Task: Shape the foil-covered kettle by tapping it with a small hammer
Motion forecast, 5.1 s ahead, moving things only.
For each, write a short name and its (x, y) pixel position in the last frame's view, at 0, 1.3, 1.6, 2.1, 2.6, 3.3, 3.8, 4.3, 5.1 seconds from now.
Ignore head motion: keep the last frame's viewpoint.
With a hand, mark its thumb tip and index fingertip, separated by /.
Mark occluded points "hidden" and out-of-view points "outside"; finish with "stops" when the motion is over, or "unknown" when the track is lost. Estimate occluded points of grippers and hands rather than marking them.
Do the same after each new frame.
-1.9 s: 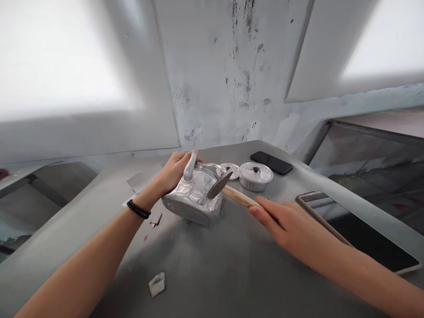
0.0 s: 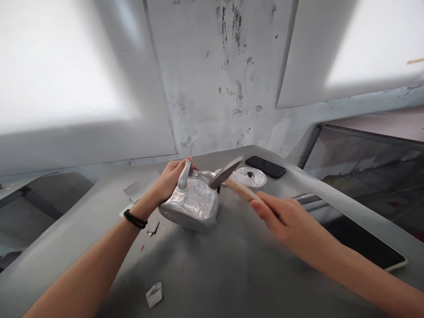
small wooden-handled hammer: (248, 195) (251, 199) (249, 200) (250, 201) (253, 196) (246, 204) (242, 207) stops
right hand: (248, 203)/(264, 223) (251, 213)/(252, 214) (250, 212)/(251, 216) (250, 216)/(251, 222) (250, 211)/(255, 222) (252, 214)/(254, 221) (250, 216)/(258, 229) (249, 219)/(262, 230) (249, 218)/(263, 229)

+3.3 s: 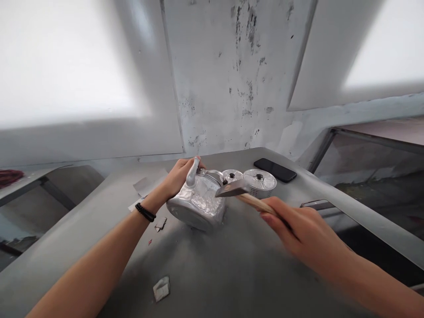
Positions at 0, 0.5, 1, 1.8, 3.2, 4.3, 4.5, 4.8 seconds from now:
small wooden-handled hammer: (257, 204) (253, 207) (252, 209) (252, 208) (252, 210) (261, 197) (269, 190) (293, 189)
right hand: (263, 214)/(264, 221) (261, 216)/(269, 230) (260, 219)/(273, 232) (260, 218)/(274, 231) (258, 220)/(268, 228) (265, 208)/(270, 214) (272, 203)/(279, 215) (288, 193)/(274, 208)

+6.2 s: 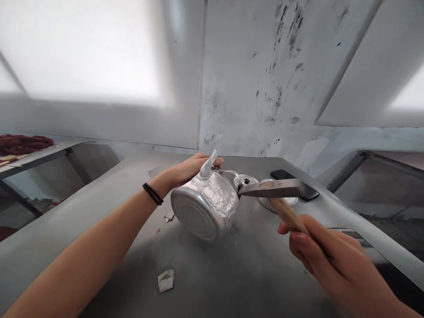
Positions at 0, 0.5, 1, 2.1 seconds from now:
foil-covered kettle: (206, 206) (207, 201) (206, 207) (201, 180)
small wooden-handled hammer: (290, 218) (297, 212) (269, 223) (272, 216)
left hand: (230, 161)/(221, 176) (230, 161)/(219, 176) (228, 162)/(222, 181) (210, 140)/(207, 159)
right hand: (287, 236)/(277, 238) (293, 229)/(283, 236) (278, 239)/(292, 255) (275, 224)/(287, 238)

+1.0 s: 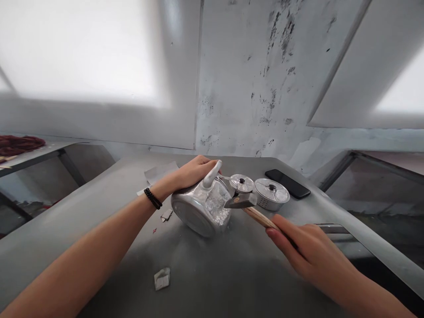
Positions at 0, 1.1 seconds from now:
foil-covered kettle: (202, 206) (197, 180)
left hand: (223, 162)/(217, 181) (206, 141)/(202, 159)
right hand: (271, 235)/(284, 250) (268, 221)/(280, 234)

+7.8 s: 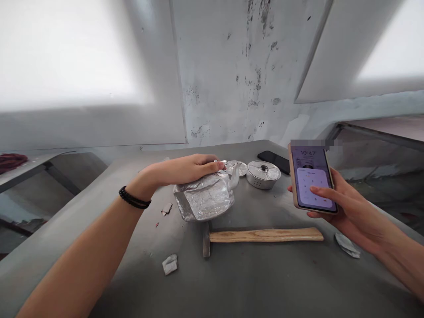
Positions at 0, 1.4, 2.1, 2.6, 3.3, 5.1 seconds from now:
smartphone in a beige case: (313, 177) (309, 173) (315, 175) (309, 170) hidden (292, 167)
left hand: (226, 166)/(224, 170) (228, 164)/(225, 170) (227, 165)/(224, 171) (224, 167)/(222, 172) (211, 167)/(220, 171) (220, 170)/(213, 174)
right hand: (306, 192)/(306, 167) (312, 187)/(318, 160) (308, 185)/(313, 166) (316, 184)/(318, 157) unknown

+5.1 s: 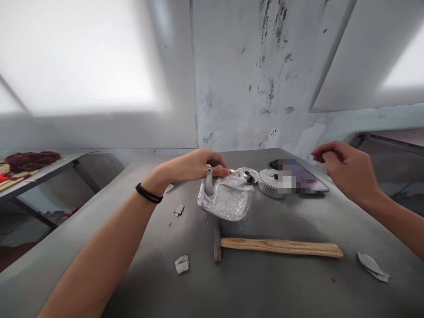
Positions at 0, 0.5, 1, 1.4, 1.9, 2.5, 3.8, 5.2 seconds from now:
foil-covered kettle: (225, 197) (221, 193) (220, 187) (228, 189) (216, 191) (227, 184) (230, 190) (230, 200)
small wooden-handled hammer: (275, 246) (275, 246) (275, 246) (273, 248) (270, 256) (271, 251) (287, 194) (275, 199)
left hand: (234, 175)/(226, 179) (215, 171)/(215, 175) (213, 167)/(212, 172) (217, 168)/(215, 173) (203, 168)/(212, 169) (227, 146)/(214, 164) (239, 172)/(229, 172) (224, 182)/(222, 175)

